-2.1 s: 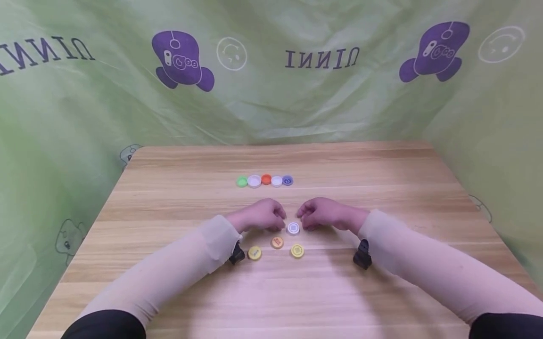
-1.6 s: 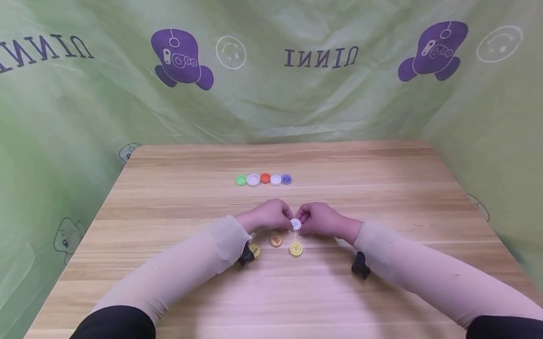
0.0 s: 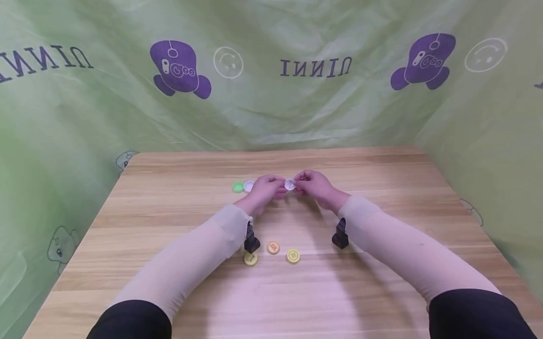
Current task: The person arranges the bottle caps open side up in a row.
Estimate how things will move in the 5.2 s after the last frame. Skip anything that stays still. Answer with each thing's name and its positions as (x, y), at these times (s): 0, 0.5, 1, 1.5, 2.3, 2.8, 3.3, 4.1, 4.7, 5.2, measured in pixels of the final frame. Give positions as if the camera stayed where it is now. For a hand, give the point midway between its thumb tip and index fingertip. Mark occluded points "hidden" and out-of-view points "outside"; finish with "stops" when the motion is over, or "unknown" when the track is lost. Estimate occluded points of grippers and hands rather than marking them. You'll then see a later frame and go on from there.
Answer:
orange bottle cap with printed top: (273, 248) (273, 248) (273, 248) (273, 248) (273, 248) (273, 248) (273, 248) (275, 242) (273, 235) (269, 233)
left hand: (286, 182) (289, 178) (294, 180) (296, 182) (278, 178) (274, 207) (267, 239) (271, 233) (268, 229) (266, 234)
right hand: (293, 184) (299, 179) (302, 181) (302, 182) (301, 183) (280, 212) (280, 240) (281, 244) (277, 237) (275, 235)

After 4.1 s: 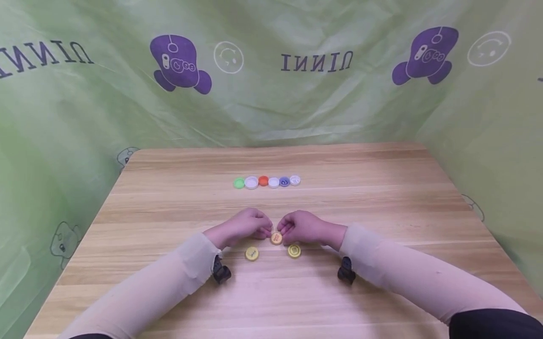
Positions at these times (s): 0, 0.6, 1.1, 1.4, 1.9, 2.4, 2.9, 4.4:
orange bottle cap with printed top: (276, 237) (273, 231) (270, 229) (272, 228) (271, 211) (279, 200) (287, 204) (328, 239)
left hand: (271, 229) (269, 225) (266, 229) (269, 231) (270, 214) (276, 200) (285, 193) (297, 212)
right hand: (281, 240) (278, 233) (276, 231) (274, 230) (275, 213) (283, 198) (289, 193) (314, 214)

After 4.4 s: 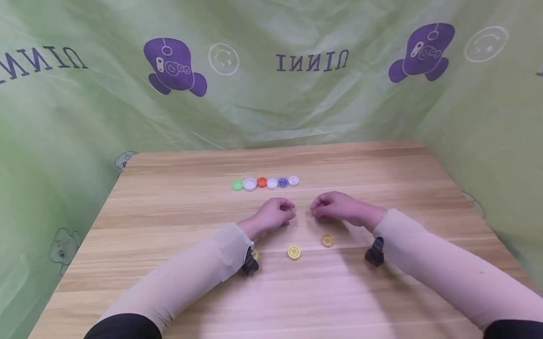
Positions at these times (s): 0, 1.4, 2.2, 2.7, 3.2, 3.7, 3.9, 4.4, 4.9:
orange bottle cap with printed top: (327, 240) (319, 189) (314, 178) (311, 180) (305, 181) stops
left hand: (296, 213) (317, 182) (309, 169) (301, 164) (285, 168) (257, 207) (245, 229) (246, 249) (251, 245)
right hand: (313, 215) (325, 189) (316, 174) (314, 175) (309, 175) (282, 207) (265, 237) (259, 258) (260, 256)

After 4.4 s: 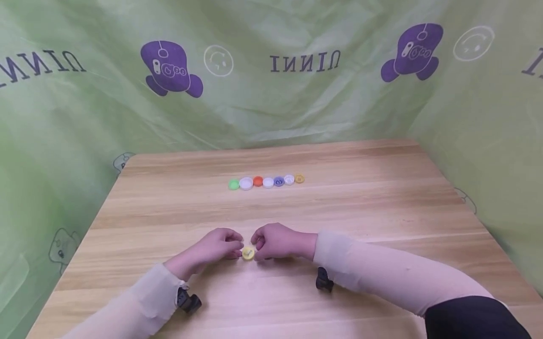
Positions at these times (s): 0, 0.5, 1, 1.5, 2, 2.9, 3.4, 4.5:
yellow bottle cap with lettering: (248, 252) (251, 249) (254, 225) (259, 204) (273, 187) (296, 171) (308, 165) (316, 175)
left hand: (242, 246) (247, 242) (253, 229) (254, 203) (267, 187) (295, 164) (306, 160) (320, 166)
right hand: (254, 256) (255, 254) (254, 227) (263, 203) (277, 185) (300, 167) (312, 164) (321, 172)

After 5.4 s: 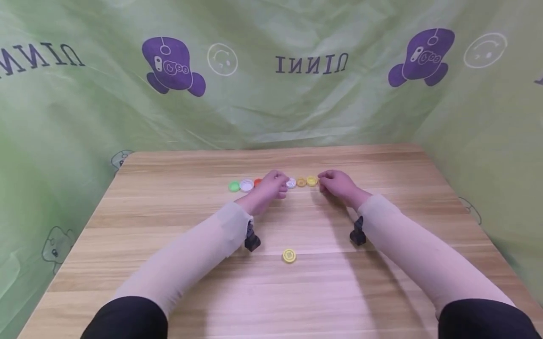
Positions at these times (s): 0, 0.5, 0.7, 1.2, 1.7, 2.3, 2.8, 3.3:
yellow bottle cap with round logo: (289, 255) (289, 255) (289, 255) (289, 250) (291, 232) (293, 208) (298, 195) (311, 177)
left hand: (288, 179) (284, 235) (285, 248) (287, 249) (289, 237) (291, 209) (295, 192) (307, 173)
right hand: (320, 180) (303, 234) (299, 250) (293, 256) (293, 236) (297, 209) (303, 193) (317, 173)

